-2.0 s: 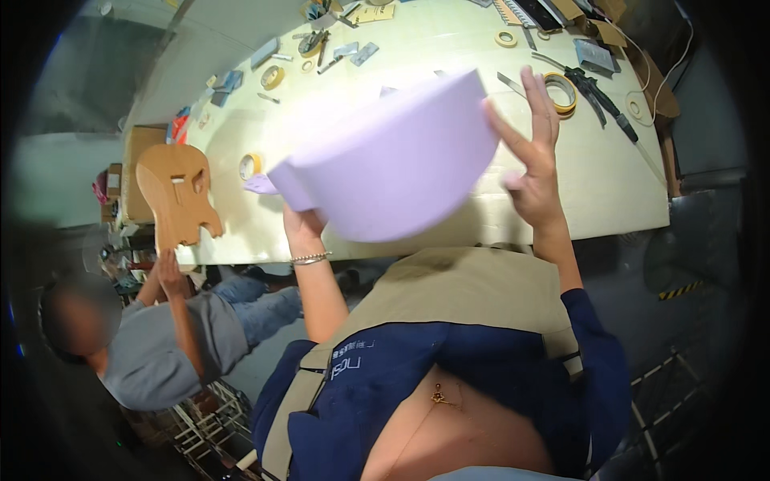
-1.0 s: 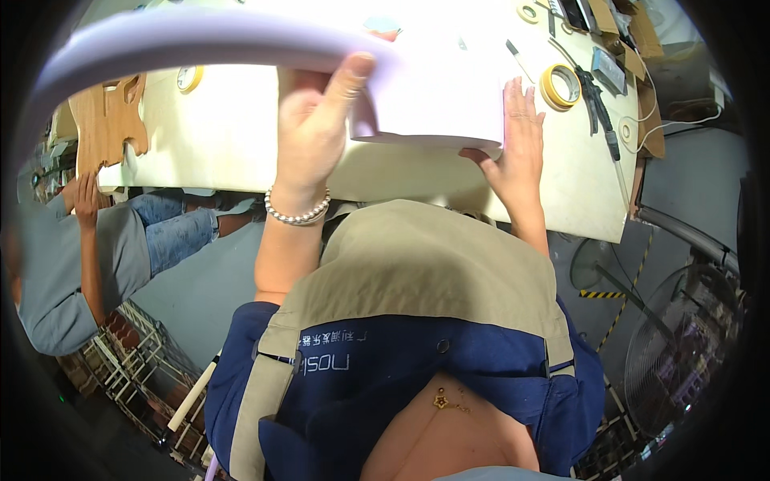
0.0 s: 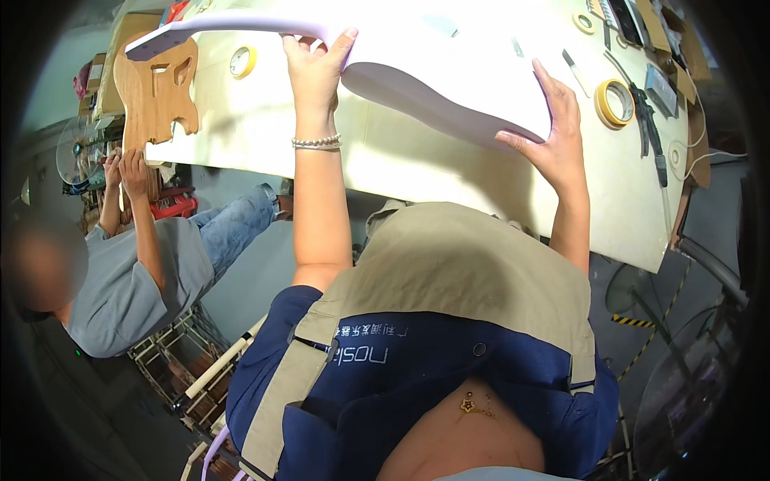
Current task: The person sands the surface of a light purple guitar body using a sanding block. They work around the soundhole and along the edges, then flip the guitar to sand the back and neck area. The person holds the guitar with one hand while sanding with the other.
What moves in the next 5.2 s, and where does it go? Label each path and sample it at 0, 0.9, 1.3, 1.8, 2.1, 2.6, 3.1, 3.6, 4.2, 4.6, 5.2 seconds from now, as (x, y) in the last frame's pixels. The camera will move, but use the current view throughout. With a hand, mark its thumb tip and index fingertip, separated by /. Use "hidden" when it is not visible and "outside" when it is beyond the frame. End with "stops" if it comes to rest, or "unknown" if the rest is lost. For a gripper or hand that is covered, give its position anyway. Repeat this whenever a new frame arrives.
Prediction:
light purple ukulele: (415, 78) (307, 113) (360, 128) (359, 120) (367, 117) (369, 124) (371, 122) (357, 112) (349, 103) (351, 107) (360, 105)
gray sanding block: (440, 24) (440, 24) (440, 24) (450, 35) (445, 54) (487, 33) (483, 14) stops
left hand: (349, 27)/(317, 17) outside (411, 61)/(413, 66) (412, 83)/(432, 52) (423, 79)/(442, 62) (415, 91)/(437, 71) (414, 95)/(426, 83) (406, 87)/(432, 71) (397, 80)/(423, 74) (399, 85)/(424, 76) (391, 1)/outside
right hand: (497, 138)/(534, 64) (466, 126)/(465, 117) (473, 51)/(485, 42) (470, 81)/(454, 54) (460, 80)/(466, 66) (493, 50)/(504, 31) (416, 56)/(420, 52) outside outside outside outside

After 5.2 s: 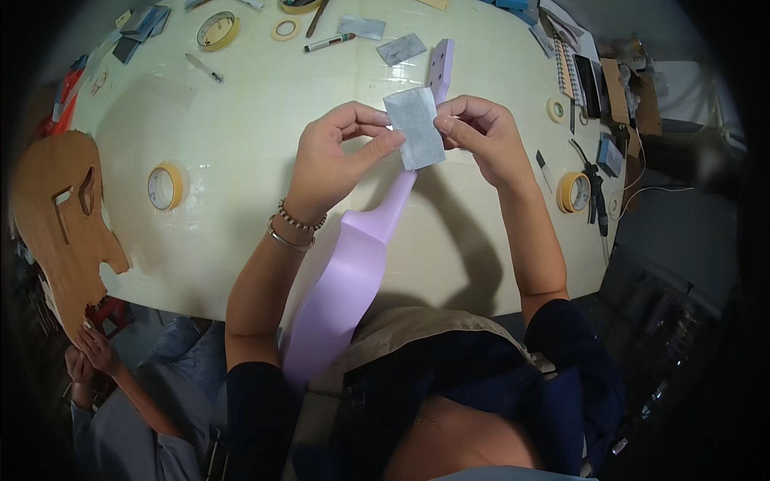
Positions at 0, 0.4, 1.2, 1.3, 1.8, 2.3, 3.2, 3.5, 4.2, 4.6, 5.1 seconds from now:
light purple ukulele: (349, 265) (349, 265) (372, 281) (373, 282) (371, 281) (370, 282) (372, 278) stops
gray sandpaper piece: (415, 127) (450, 212) (418, 237) (416, 234) (412, 237) (406, 232) (413, 231) (411, 227) (419, 233) (411, 224) (411, 225)
left hand: (394, 141)/(387, 120) (382, 185)/(380, 158) (423, 198)/(420, 195) (421, 197)/(421, 194) (420, 188)/(421, 199) (417, 189)/(421, 196) (417, 186)/(415, 201) stops
right hand: (440, 119)/(432, 113) (444, 184)/(438, 173) (398, 239)/(415, 217) (395, 234)/(415, 212) (392, 233)/(414, 213) (388, 225)/(411, 205) (411, 263)/(402, 239) (417, 253)/(402, 235) (422, 254)/(405, 235) (419, 252)/(401, 232) (416, 251)/(398, 231)

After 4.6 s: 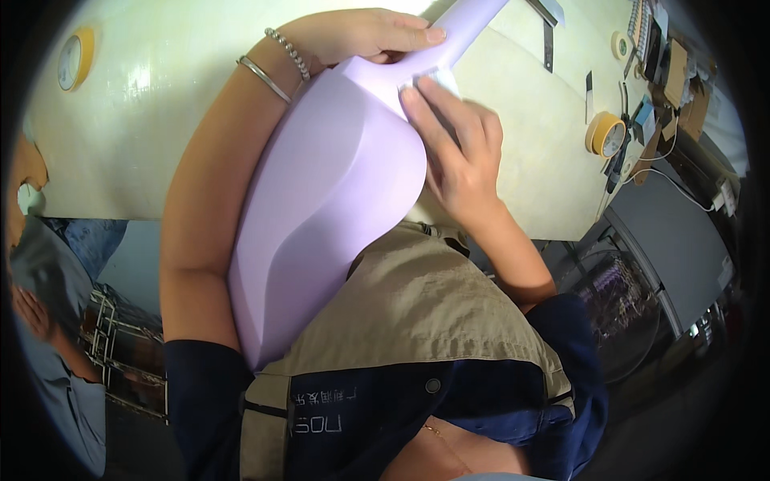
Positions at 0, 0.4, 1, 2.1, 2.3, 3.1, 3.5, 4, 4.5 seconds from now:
gray sandpaper piece: (434, 89) (434, 92) (424, 76) (409, 88) (415, 95) (401, 70) (397, 58) (430, 102) (429, 97)
left hand: (450, 38)/(436, 63) (448, 36)/(431, 61) (447, 40)/(435, 64) (448, 43)/(439, 66) (438, 35)/(436, 60) (417, 53)/(433, 59) (427, 48)/(436, 62) (444, 36)/(442, 59) (438, 32)/(439, 59)
right hand: (419, 137)/(407, 100) (416, 134)/(401, 97) (416, 129)/(399, 93) (415, 132)/(385, 97) (407, 128)/(379, 94) (403, 111)/(370, 77) (403, 109)/(369, 76) (426, 130)/(395, 95) (423, 127)/(390, 93)

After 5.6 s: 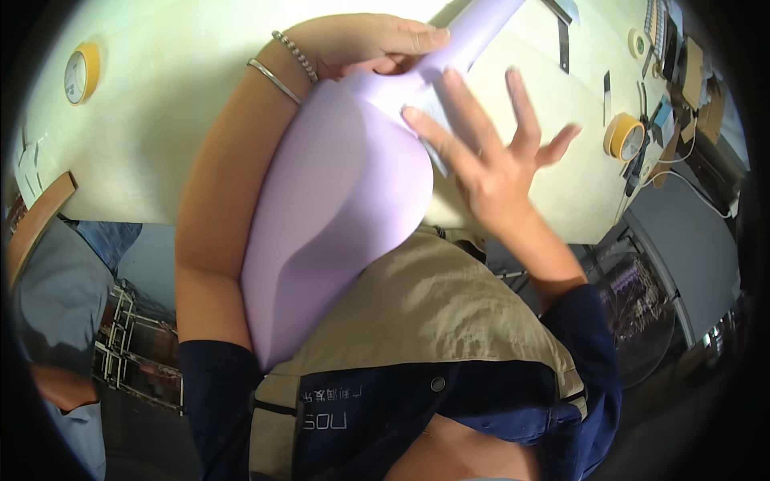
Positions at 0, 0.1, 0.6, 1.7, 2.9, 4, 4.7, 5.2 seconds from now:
gray sandpaper piece: (433, 126) (485, 74) (551, 135) (450, 108) (455, 123) (441, 105) (450, 129) (440, 117)
left hand: (439, 36)/(442, 61) (430, 44)/(438, 53) (451, 100)/(446, 44) (470, 60)/(447, 56) (470, 59)/(452, 53) (464, 47)/(450, 62) (461, 44)/(437, 66) (448, 41)/(436, 63)
right hand: (450, 116)/(409, 90) (495, 89)/(466, 47) (550, 138)/(557, 117) (426, 133)/(432, 102) (435, 138)/(414, 105) (425, 136)/(398, 100) (431, 147)/(409, 114) (428, 138)/(398, 109)

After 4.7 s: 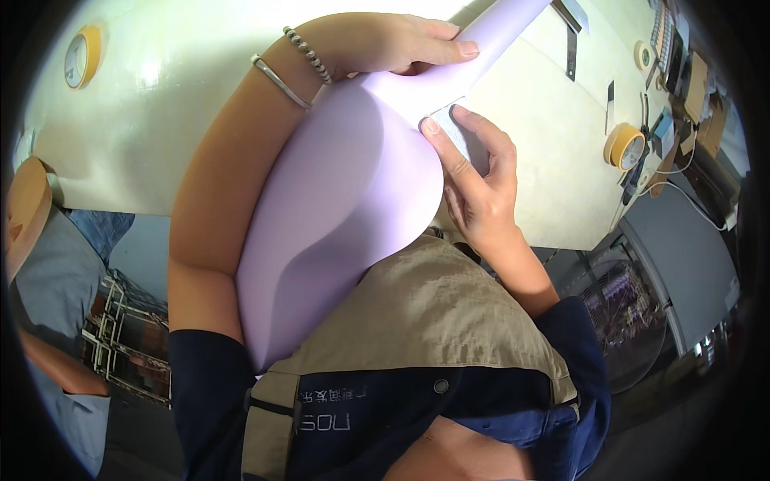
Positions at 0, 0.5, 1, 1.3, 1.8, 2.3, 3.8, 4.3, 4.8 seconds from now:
gray sandpaper piece: (457, 135) (449, 122) (581, 129) (518, 137) (500, 146) (460, 137) (462, 127) (461, 120) (456, 113)
left hand: (474, 49)/(447, 70) (461, 46)/(446, 67) (448, 107)/(479, 32) (436, 120)/(469, 9) (420, 128)/(476, 11) (470, 79)/(477, 11) (488, 56)/(480, 30) (484, 47)/(474, 27) (481, 45)/(471, 31)
right hand: (436, 151)/(418, 117) (433, 142)/(408, 111) (558, 137)/(587, 86) (485, 141)/(506, 103) (462, 152)/(474, 124) (435, 152)/(437, 128) (444, 154)/(425, 116) stops

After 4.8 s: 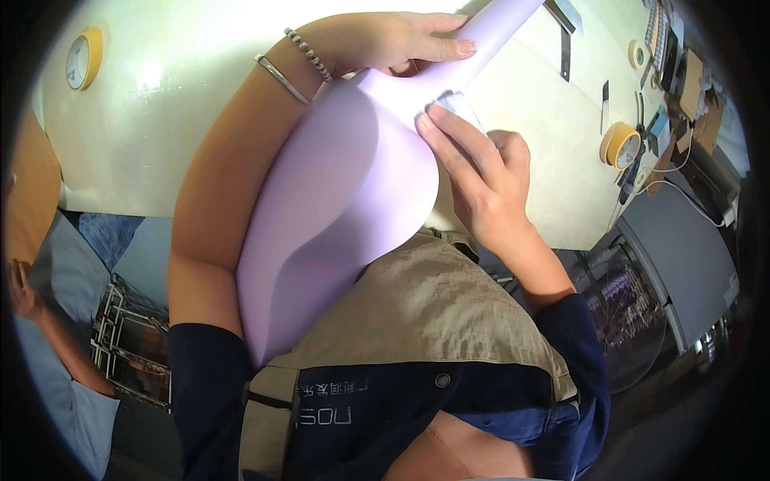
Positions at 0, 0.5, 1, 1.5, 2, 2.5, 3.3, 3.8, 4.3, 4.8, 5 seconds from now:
light purple ukulele: (354, 166) (352, 167) (352, 167) (349, 167) (348, 173) (347, 173) (344, 172) (341, 176) (343, 179) (345, 179) (343, 171)
gray sanding block: (564, 16) (564, 16) (564, 16) (564, 16) (564, 16) (547, 48) (509, 114) (523, 129) (523, 145) (504, 156) (470, 143)
gray sandpaper piece: (455, 115) (433, 89) (410, 66) (438, 89) (575, 144) (558, 127) (608, 97) stops
left hand: (479, 49)/(469, 35) (474, 47)/(465, 37) (474, 40)/(470, 42) (461, 37)/(463, 54) (418, 119)/(470, 27) (413, 128)/(465, 28) (421, 115)/(468, 19) (411, 123)/(495, 14) (414, 120)/(498, 17) (415, 110)/(507, 17) (453, 95)/(485, 11)
right hand: (448, 157)/(424, 118) (434, 145)/(406, 107) (427, 132)/(392, 92) (431, 137)/(399, 100) (554, 148)/(576, 115) (544, 137)/(561, 101) (535, 104)/(533, 77) (495, 126)/(528, 96) (494, 146)/(518, 120) (469, 161)/(486, 138) (438, 161)/(443, 134)

